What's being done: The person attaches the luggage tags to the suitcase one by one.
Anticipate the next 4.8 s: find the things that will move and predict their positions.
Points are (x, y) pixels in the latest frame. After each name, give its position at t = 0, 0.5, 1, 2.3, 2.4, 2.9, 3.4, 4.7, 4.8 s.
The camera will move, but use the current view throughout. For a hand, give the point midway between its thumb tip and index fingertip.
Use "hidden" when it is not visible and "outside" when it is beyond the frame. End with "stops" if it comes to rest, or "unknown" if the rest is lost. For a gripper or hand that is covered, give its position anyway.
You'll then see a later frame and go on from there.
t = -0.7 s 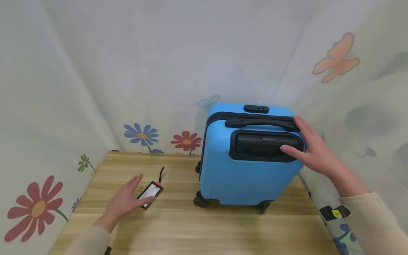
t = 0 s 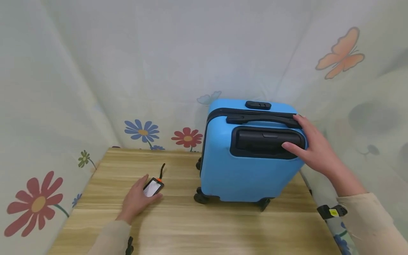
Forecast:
black and orange luggage tag: (151, 189) (152, 187) (153, 184) (167, 169) (168, 168) (180, 170) (190, 175) (197, 176) (198, 175)
left hand: (152, 183) (153, 182) (155, 178) (171, 159) (173, 160) (184, 161) (195, 165) (199, 167) (200, 166)

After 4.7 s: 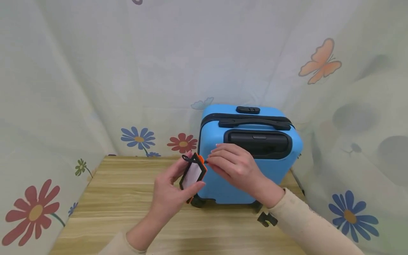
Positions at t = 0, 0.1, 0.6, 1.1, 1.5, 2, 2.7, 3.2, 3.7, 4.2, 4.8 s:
black and orange luggage tag: (193, 175) (193, 174) (205, 171) (205, 166) (202, 170) (202, 170) (214, 165) (228, 160) (237, 158) (239, 156) (239, 155)
left hand: (195, 167) (196, 166) (196, 164) (186, 153) (190, 157) (192, 157) (203, 153) (218, 150) (227, 147) (231, 146) (231, 144)
right hand: (204, 162) (203, 161) (204, 159) (204, 154) (204, 152) (203, 152) (212, 144) (227, 140) (235, 139) (239, 132) (242, 131)

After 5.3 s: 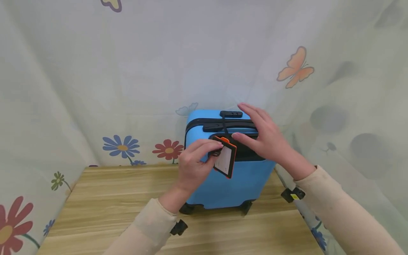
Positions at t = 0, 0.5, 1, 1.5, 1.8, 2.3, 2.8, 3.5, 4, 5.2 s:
black and orange luggage tag: (225, 158) (230, 163) (232, 165) (234, 163) (234, 164) (236, 162) (236, 155) stops
left hand: (217, 147) (221, 152) (224, 154) (227, 152) (230, 149) (234, 144) (235, 141) (234, 144) (235, 139) (236, 140)
right hand: (231, 121) (227, 123) (227, 127) (230, 128) (230, 127) (232, 124) (232, 121) (232, 124) (233, 122) (237, 129)

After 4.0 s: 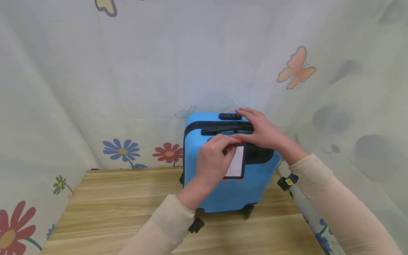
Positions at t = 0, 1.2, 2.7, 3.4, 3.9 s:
left hand: (233, 142) (234, 143) (232, 143) (232, 140) (232, 134)
right hand: (231, 124) (235, 132) (228, 129) (227, 124) (230, 118)

